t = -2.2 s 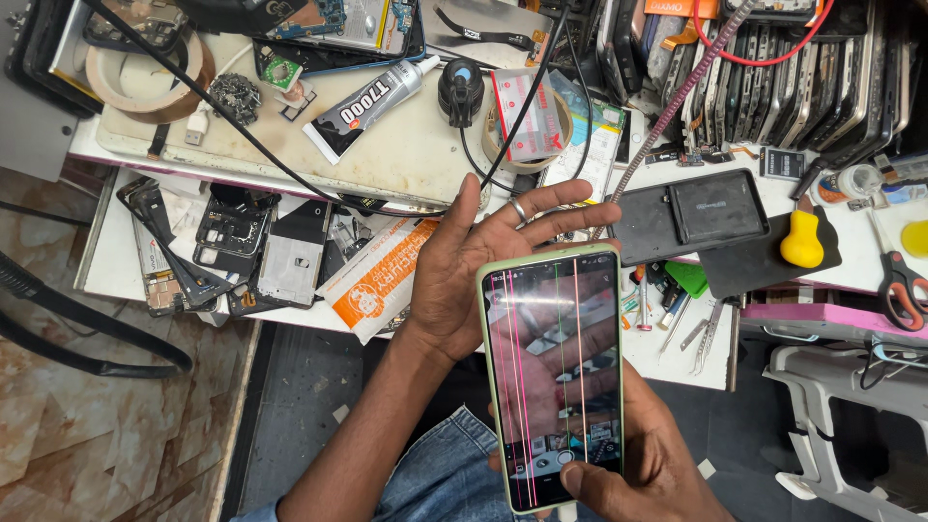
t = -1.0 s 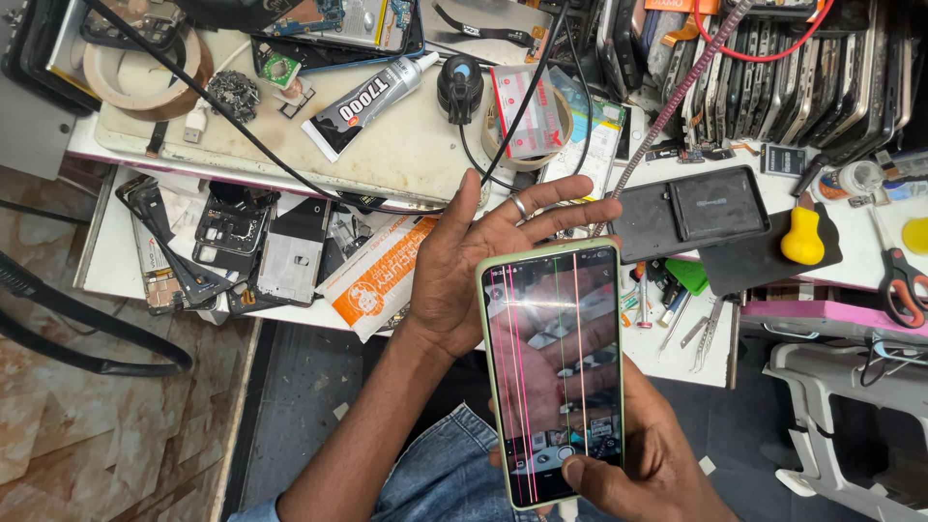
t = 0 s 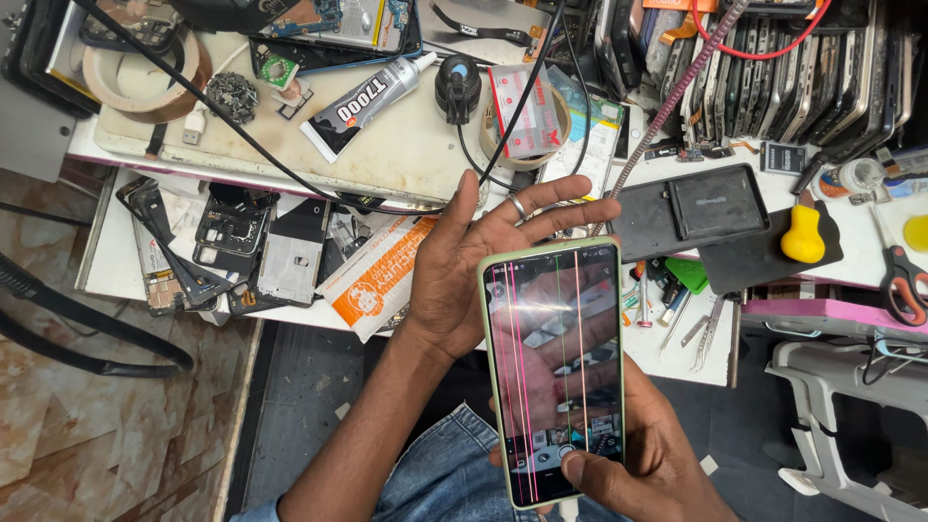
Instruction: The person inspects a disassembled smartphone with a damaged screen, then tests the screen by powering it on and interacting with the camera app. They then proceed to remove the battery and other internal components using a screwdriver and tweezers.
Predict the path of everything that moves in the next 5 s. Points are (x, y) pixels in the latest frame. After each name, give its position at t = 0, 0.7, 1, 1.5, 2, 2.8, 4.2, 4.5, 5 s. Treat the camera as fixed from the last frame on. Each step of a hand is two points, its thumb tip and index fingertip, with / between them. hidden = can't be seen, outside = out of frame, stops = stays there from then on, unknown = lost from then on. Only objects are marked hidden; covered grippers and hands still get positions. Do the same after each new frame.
smartphone in green case: (554, 374) (553, 374) (554, 373) (556, 375) (660, 325) (613, 341) (538, 334) (544, 333) (552, 323)
metal braided charging cable: (658, 125) (658, 125) (658, 125) (658, 125) (626, 134) (640, 144) (615, 144) (605, 144) (590, 140)
left hand: (462, 172)/(587, 186) (462, 171)/(587, 188) (460, 171)/(587, 187) (394, 200)/(554, 205) (280, 285)/(495, 205) (298, 286)/(485, 228) (462, 292)/(502, 307) (466, 295)/(516, 298) (483, 305)/(523, 287)
right hand: (571, 458)/(549, 350) (574, 467)/(544, 359) (571, 459)/(544, 355) (590, 462)/(550, 349) (698, 399)/(635, 292) (666, 414)/(601, 313) (595, 465)/(595, 326) (576, 462)/(586, 318) (540, 441)/(591, 304)

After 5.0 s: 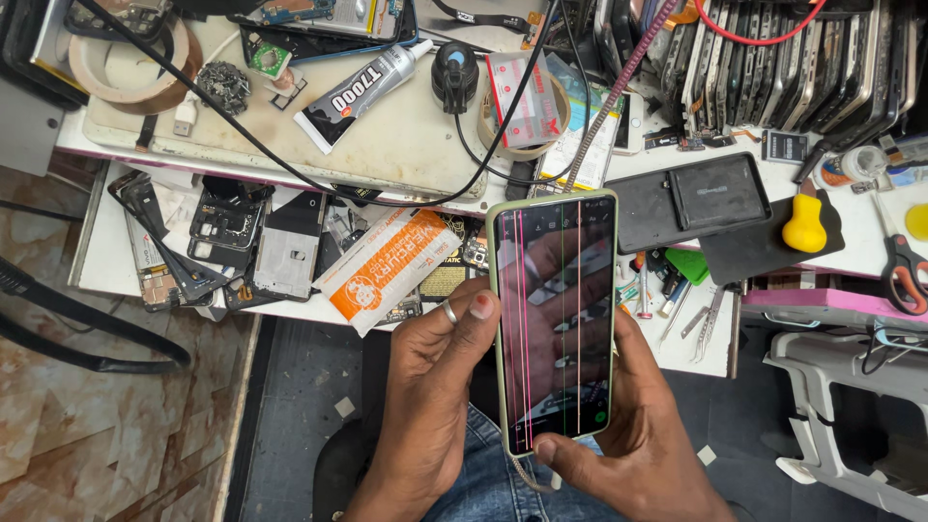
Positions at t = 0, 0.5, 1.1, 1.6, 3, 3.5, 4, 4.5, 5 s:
smartphone in green case: (554, 322) (539, 329) (540, 330) (541, 329) (542, 327) (547, 329) (550, 337) (551, 341) (627, 361)
metal braided charging cable: (594, 133) (599, 135) (592, 139) (587, 141) (600, 137) (596, 134) (615, 125) (628, 126) (597, 142)
left hand: (483, 304)/(523, 285) (463, 294)/(530, 290) (461, 305)/(521, 302) (460, 293)/(531, 285) (482, 306)/(519, 292) (486, 308)/(519, 294) (507, 320)/(529, 303) (531, 329)/(535, 302) (612, 449)/(594, 345)
right hand: (542, 441)/(593, 301) (569, 441)/(595, 329) (593, 445)/(599, 334) (583, 449)/(594, 326) (548, 459)/(586, 315) (552, 427)/(581, 313) (555, 417)/(582, 317) (554, 422)/(586, 319) (619, 393)/(646, 330)

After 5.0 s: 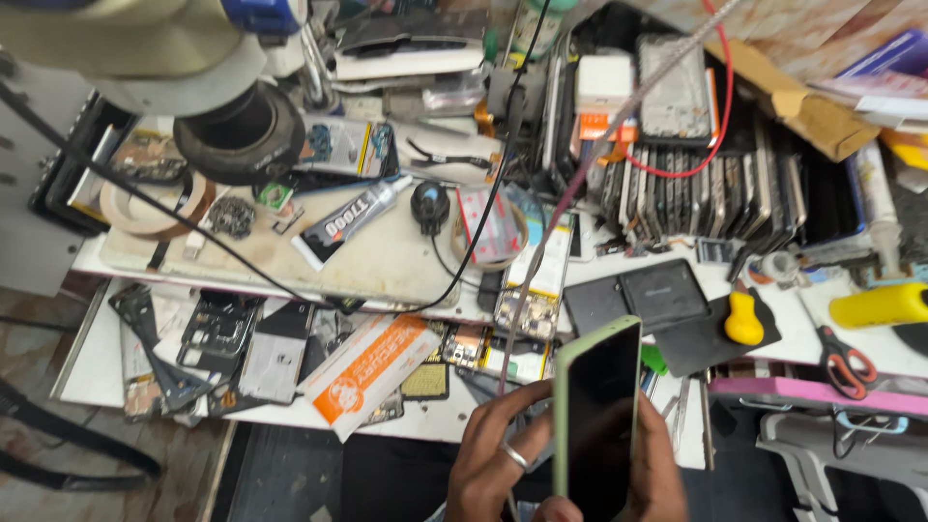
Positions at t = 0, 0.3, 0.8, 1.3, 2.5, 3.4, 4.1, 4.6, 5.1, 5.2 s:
smartphone in green case: (597, 421) (785, 311) (665, 158) (699, 110) (632, 133) stops
metal braided charging cable: (551, 232) (538, 234) (587, 283) (605, 269) (574, 256) stops
opened phone with exposed battery and copper shield: (496, 352) (496, 352) (496, 352) (496, 352) (495, 328) (506, 336) (498, 330) (496, 334) (481, 359) (479, 361)
black plastic phone midframe: hidden hidden hidden hidden (493, 328) (477, 332) (458, 329) (454, 331) (455, 313) (455, 313)
left hand: (580, 500)/(562, 405) (518, 509)/(512, 457) (403, 454)/(491, 411) (356, 399)/(485, 334) (498, 376)/(504, 374) (481, 372)/(485, 363) (507, 374)/(508, 381) (518, 382)/(519, 383) (501, 415)/(488, 368) (485, 402)/(488, 374)
right hand: (597, 454)/(619, 392) (746, 376)/(787, 327) (636, 202)/(713, 170) (675, 148)/(756, 111) (519, 365)/(538, 314) (517, 371)/(550, 329) (516, 359)/(544, 330) (514, 364)/(536, 342) (511, 410)/(534, 346) (503, 421)/(534, 347)

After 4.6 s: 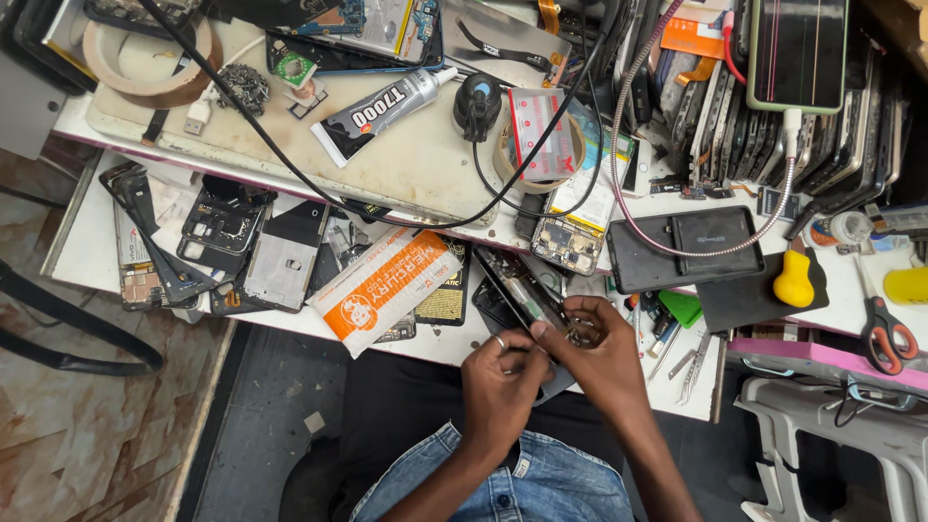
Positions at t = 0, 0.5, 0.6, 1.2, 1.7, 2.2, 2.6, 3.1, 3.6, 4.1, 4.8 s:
opened phone with exposed battery and copper shield: (531, 297) (522, 326) (522, 329) (539, 373) (544, 370) (547, 368) (566, 363) (566, 364) (563, 367) (566, 382) (554, 395)
black plastic phone midframe: (505, 294) (538, 280) stops
left hand: (543, 350)/(543, 350) (533, 389)/(519, 334) (519, 374)/(520, 341) (523, 370)/(538, 354) (526, 370)/(541, 353) (531, 362)/(539, 359) (554, 370)/(557, 353) (554, 375)/(554, 368) (550, 374)/(549, 365) (551, 390)/(559, 376) (552, 379)/(551, 380)
right hand: (541, 331)/(564, 308) (541, 383)/(572, 316) (533, 394)/(577, 318) (554, 400)/(559, 352) (557, 403)/(570, 358) (566, 394)/(570, 355) (596, 370)/(583, 348) (593, 368)/(578, 351) (594, 373)/(580, 353) (636, 345)/(603, 323) (617, 361)/(586, 333)

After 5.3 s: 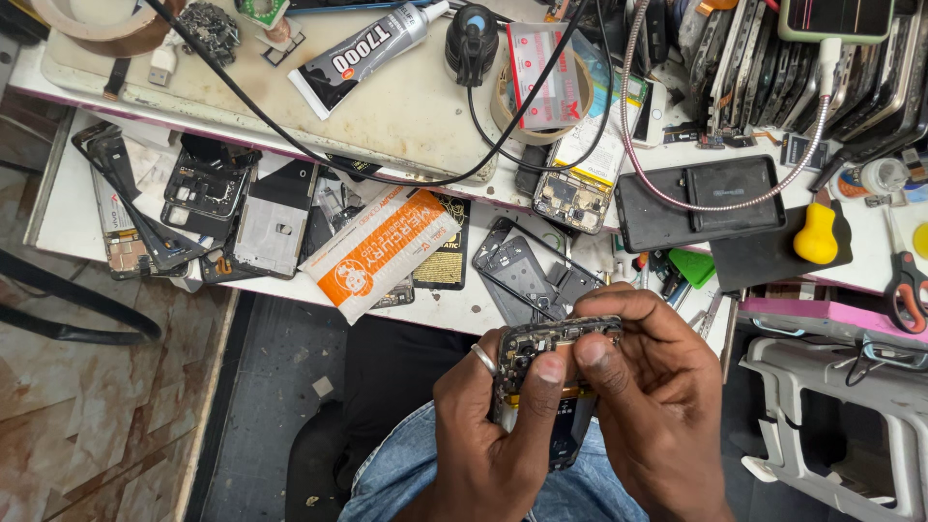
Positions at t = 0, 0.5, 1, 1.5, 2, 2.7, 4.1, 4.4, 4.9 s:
opened phone with exposed battery and copper shield: (554, 383) (527, 387) (444, 363) (448, 367) (446, 366) (434, 365) (442, 371) (445, 369) (462, 368)
black plastic phone midframe: (539, 267) (539, 267) (539, 267) (554, 266) (561, 255) (544, 260) stops
small black camera lens cover: hidden hidden (543, 313) (543, 313) (543, 313) (543, 313) (540, 311) (533, 317) (567, 317)
left hand: (555, 354)/(563, 354) (535, 343)/(533, 330) (432, 318)/(452, 308) (443, 324)/(456, 313) (440, 325)/(448, 314) (427, 322)/(438, 312) (438, 329)/(450, 319) (441, 326)/(452, 319) (463, 327)/(475, 327)
right hand: (590, 339)/(581, 308) (575, 313)/(567, 283) (637, 328)/(640, 316) (570, 330)/(577, 315) (588, 309)/(592, 296) (581, 318)/(584, 312) (528, 326)/(557, 315) (531, 329)/(553, 322) (575, 325)/(569, 302)

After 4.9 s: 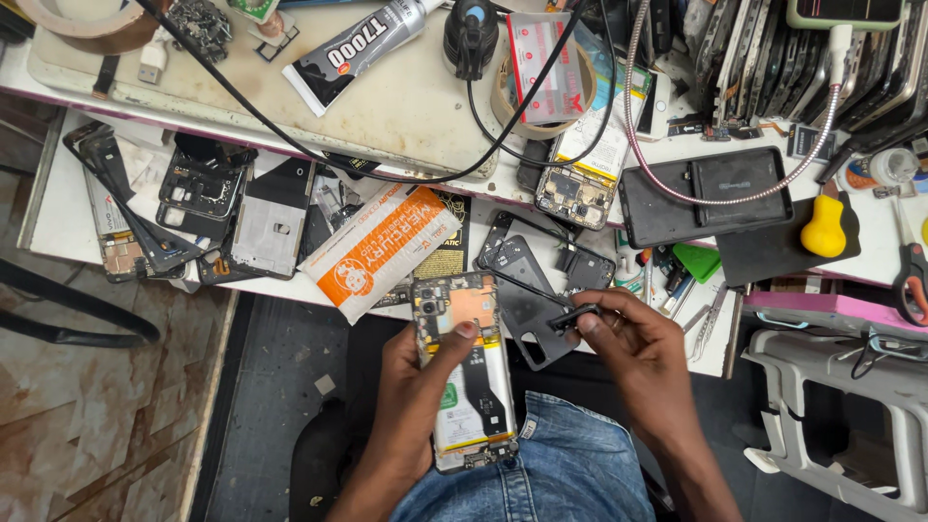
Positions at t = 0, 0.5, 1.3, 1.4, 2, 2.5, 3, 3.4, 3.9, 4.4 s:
opened phone with exposed battery and copper shield: (465, 370) (502, 382) (513, 389) (518, 392) (525, 395) (525, 398) (529, 399) (541, 415) (548, 424) (565, 418)
small black camera lens cover: (571, 316) (571, 320) (564, 336) (539, 338) (525, 340) (523, 337) (525, 339) (534, 348) (528, 351) (556, 376)
left hand: (466, 328)/(479, 328) (512, 348)/(525, 341) (531, 372)/(541, 344) (536, 378)/(549, 345) (548, 381)/(553, 365) (552, 379)/(556, 364) (554, 381)/(552, 366) (555, 408)/(559, 384) (529, 369)/(566, 368) (562, 391)/(597, 387)
right hand: (580, 325)/(573, 301) (599, 316)/(592, 288) (592, 333)/(579, 303) (568, 338)/(560, 312) (551, 328)/(540, 303) (528, 370)/(526, 302) (524, 375)/(524, 302) (533, 390)/(544, 316) (536, 398)/(558, 295) (581, 370)/(569, 343)

